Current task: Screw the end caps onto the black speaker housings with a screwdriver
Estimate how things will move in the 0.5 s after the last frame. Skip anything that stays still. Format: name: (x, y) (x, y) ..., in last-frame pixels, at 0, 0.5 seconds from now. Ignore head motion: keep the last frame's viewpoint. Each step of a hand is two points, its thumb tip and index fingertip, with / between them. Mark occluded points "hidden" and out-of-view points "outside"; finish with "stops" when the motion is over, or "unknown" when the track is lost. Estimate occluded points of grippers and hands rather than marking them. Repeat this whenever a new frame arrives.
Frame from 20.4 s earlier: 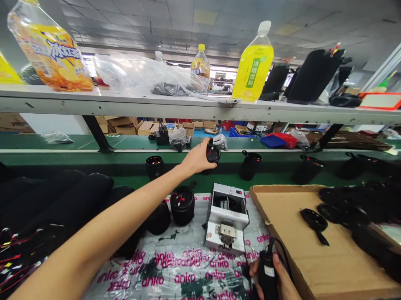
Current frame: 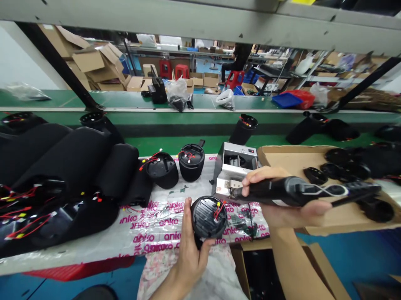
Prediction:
left hand: (209, 235)/(187, 208) (201, 253)/(188, 218)

